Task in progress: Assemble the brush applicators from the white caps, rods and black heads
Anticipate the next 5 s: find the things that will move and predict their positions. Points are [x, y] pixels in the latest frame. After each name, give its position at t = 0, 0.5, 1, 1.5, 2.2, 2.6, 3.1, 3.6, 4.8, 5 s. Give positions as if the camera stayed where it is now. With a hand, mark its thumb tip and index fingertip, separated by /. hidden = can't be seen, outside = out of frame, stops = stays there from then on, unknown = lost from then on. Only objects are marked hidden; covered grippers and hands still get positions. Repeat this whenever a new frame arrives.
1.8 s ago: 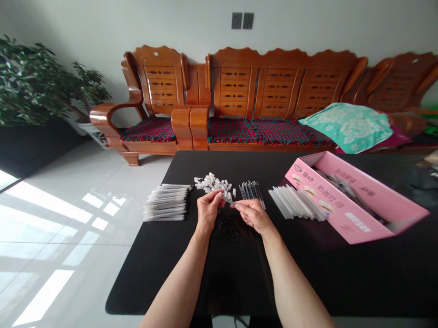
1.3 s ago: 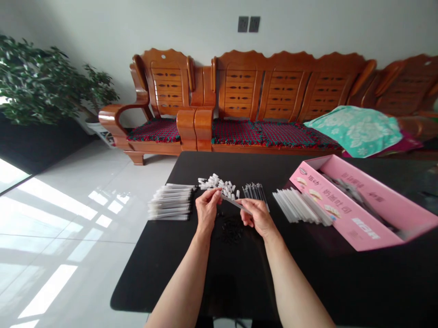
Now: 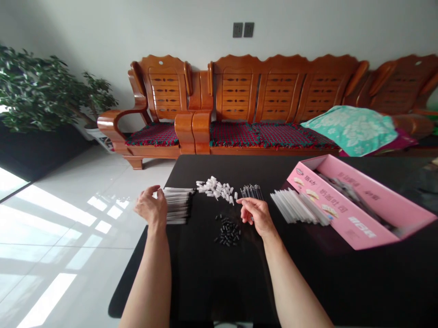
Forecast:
translucent applicator tube: hidden hidden [274, 203] [256, 200] [259, 196] [257, 198] [256, 198] [256, 198] [264, 196] [257, 197]
left hand: [159, 190]/[159, 187] [211, 194]/[214, 191] [212, 197]/[215, 195] [222, 199]/[226, 197] [243, 213]/[244, 210] [247, 217]/[245, 209] [236, 212]/[238, 206] [231, 208]/[235, 202] [237, 210]/[235, 207] [238, 207]/[238, 204]
right hand: [243, 200]/[237, 203] [261, 193]/[257, 194] [276, 207]/[276, 209] [257, 197]/[257, 200] [260, 194]/[260, 197] [258, 195]/[258, 198] [257, 195]/[257, 198] [257, 195]/[258, 196] [265, 194]/[266, 195] [259, 195]/[260, 195]

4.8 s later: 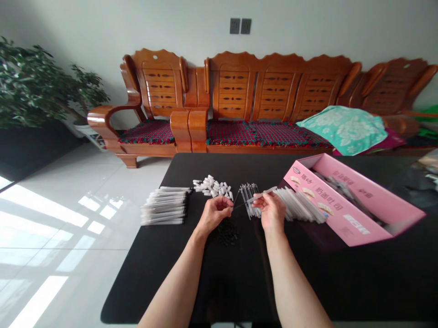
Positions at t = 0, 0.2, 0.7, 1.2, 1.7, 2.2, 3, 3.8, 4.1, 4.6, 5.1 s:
translucent applicator tube: [262, 195] [255, 196] [248, 198] [256, 198] [255, 198] [254, 197] [248, 197] stops
small black head: hidden hidden hidden hidden hidden [221, 215] [229, 203] stops
left hand: [235, 210]/[233, 207] [236, 206]/[236, 203] [239, 212]/[237, 201] [220, 203]/[220, 204] [221, 215]/[223, 215] [218, 215]/[222, 212] [226, 202]/[227, 201] [229, 203]/[228, 204] [230, 204]/[228, 205] [233, 205]/[228, 202] [232, 202]/[228, 208]
right hand: [263, 193]/[264, 194] [257, 194]/[258, 194] [250, 196]/[251, 196] [259, 196]/[259, 194] [259, 196]/[257, 194] [258, 196]/[256, 194] [251, 197]/[252, 194] [249, 197]/[250, 195] stops

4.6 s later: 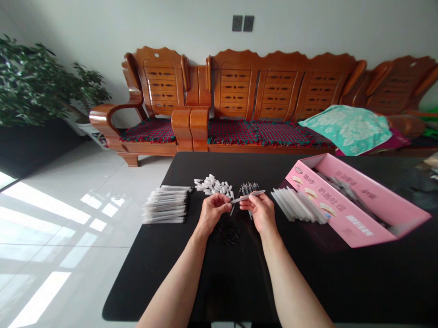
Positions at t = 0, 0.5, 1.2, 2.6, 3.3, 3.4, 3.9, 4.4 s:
small black head: [230, 202] [230, 202] [230, 202] [230, 202] [230, 203] [230, 202] [249, 220] [245, 223]
left hand: [234, 205]/[229, 202] [233, 201]/[230, 208] [231, 200]/[230, 203] [230, 199]/[231, 206] [233, 202]/[230, 207] [232, 200]/[230, 207] [211, 195]/[215, 189] [216, 200]/[217, 193]

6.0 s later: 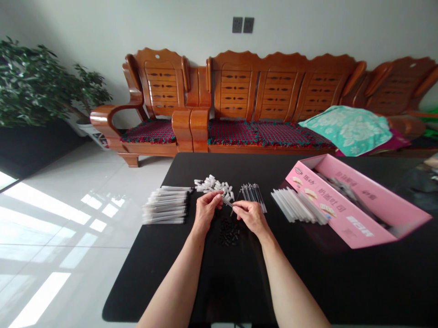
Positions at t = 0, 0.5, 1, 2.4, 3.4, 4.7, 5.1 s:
translucent applicator tube: [229, 203] [230, 204] [229, 205] hidden [173, 167] [176, 185] hidden
left hand: [223, 195]/[224, 193] [224, 196]/[226, 194] [224, 195]/[226, 194] [149, 191]/[148, 190] [178, 172]/[180, 164] [189, 182]/[191, 184] [227, 200]/[229, 199]
right hand: [234, 208]/[230, 207] [235, 208]/[233, 213] [234, 207]/[233, 213] [243, 199]/[239, 201] [250, 195]/[246, 198] [270, 197]/[268, 197] [277, 203]/[278, 209]

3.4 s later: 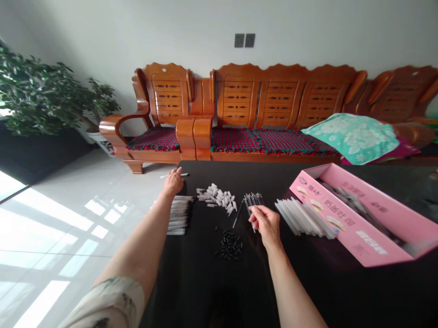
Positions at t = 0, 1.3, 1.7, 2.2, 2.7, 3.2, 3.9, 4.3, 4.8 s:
translucent applicator tube: [175, 175] [178, 194] hidden hidden hidden hidden hidden hidden hidden
translucent applicator tube: hidden hidden [279, 212] [264, 208] [268, 203] [276, 202] [264, 206] [257, 208] [267, 205]
thin dark rod: [237, 214] [237, 214] [237, 214] [239, 208] [237, 202] [240, 214] [245, 216] [246, 217] hidden
left hand: [181, 180]/[182, 172] [191, 192]/[193, 193] [229, 210]/[231, 209] [234, 220]/[233, 222] [232, 212]/[233, 210] [236, 216]/[238, 215] [242, 219]/[243, 213] [245, 220]/[244, 214] [225, 208]/[229, 206]
right hand: [252, 207]/[249, 209] [273, 208]/[271, 208] [281, 214]/[282, 221] [264, 204]/[264, 208] [266, 204]/[267, 201] [276, 202]/[277, 201] [261, 207]/[261, 205] [256, 210]/[254, 208] [265, 206]/[263, 203]

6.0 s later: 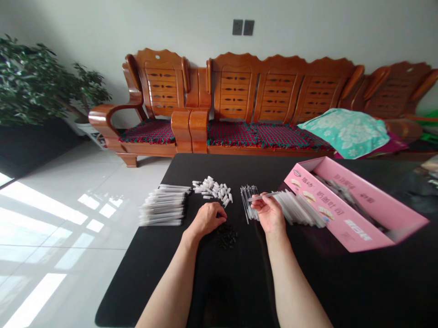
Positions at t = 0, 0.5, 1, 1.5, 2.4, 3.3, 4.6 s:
translucent applicator tube: [264, 197] [253, 198] stops
small black head: [225, 219] [231, 204] stops
left hand: [224, 219]/[227, 220] [232, 205]/[232, 203] [233, 205]/[231, 204] [233, 204]/[231, 204] [235, 204]/[231, 207] [234, 203]/[231, 209] [233, 202]/[231, 211]
right hand: [263, 197]/[262, 194] [251, 199]/[250, 197] [248, 198]/[248, 197] stops

